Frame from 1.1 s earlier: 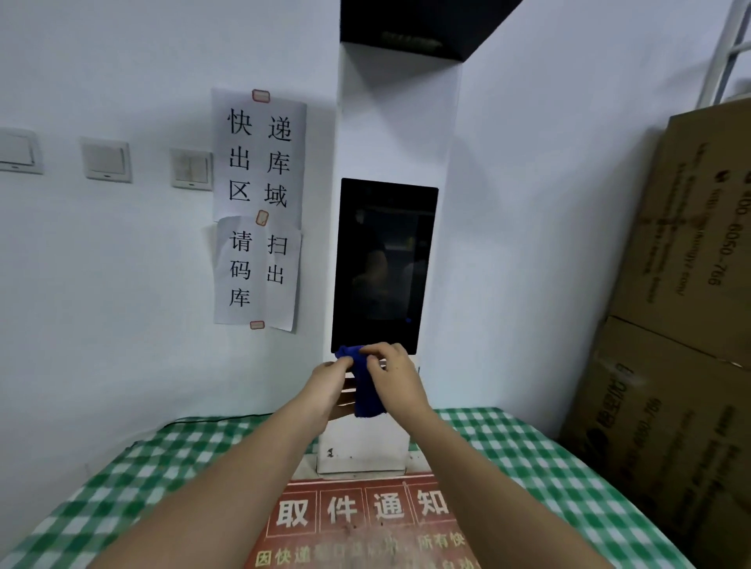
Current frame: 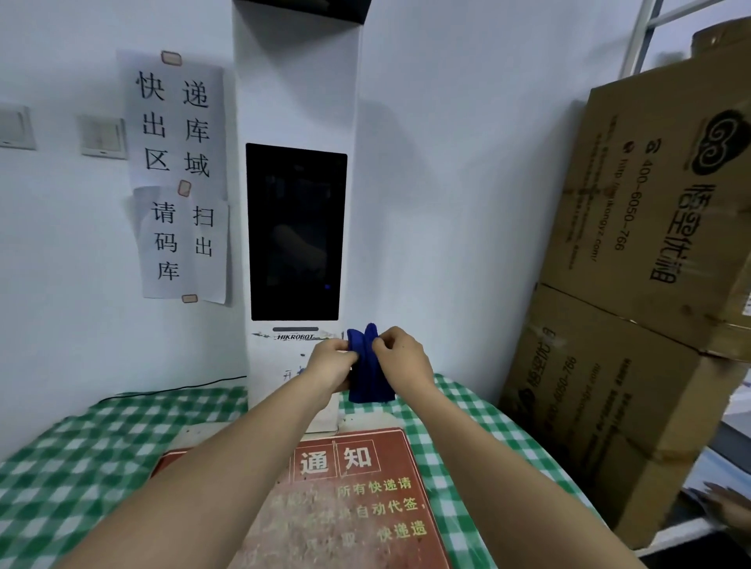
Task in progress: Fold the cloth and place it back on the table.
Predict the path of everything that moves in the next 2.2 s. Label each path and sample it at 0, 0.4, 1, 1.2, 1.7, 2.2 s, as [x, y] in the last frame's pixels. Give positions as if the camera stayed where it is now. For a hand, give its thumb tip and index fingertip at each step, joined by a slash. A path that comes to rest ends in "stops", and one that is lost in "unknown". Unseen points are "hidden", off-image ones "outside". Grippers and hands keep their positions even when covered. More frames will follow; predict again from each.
blue cloth: [368, 366] [368, 360] [405, 392] [421, 405] [429, 437] [434, 440]
left hand: [352, 361]/[364, 351] [353, 350]/[352, 347] [388, 388]/[372, 366] [407, 405]/[407, 395] [428, 437]/[415, 423] [438, 439]/[420, 428]
right hand: [378, 336]/[376, 342] [395, 329]/[388, 334] [422, 378]/[424, 365] [437, 394]/[439, 383] [444, 427]/[433, 419] [449, 438]/[439, 426]

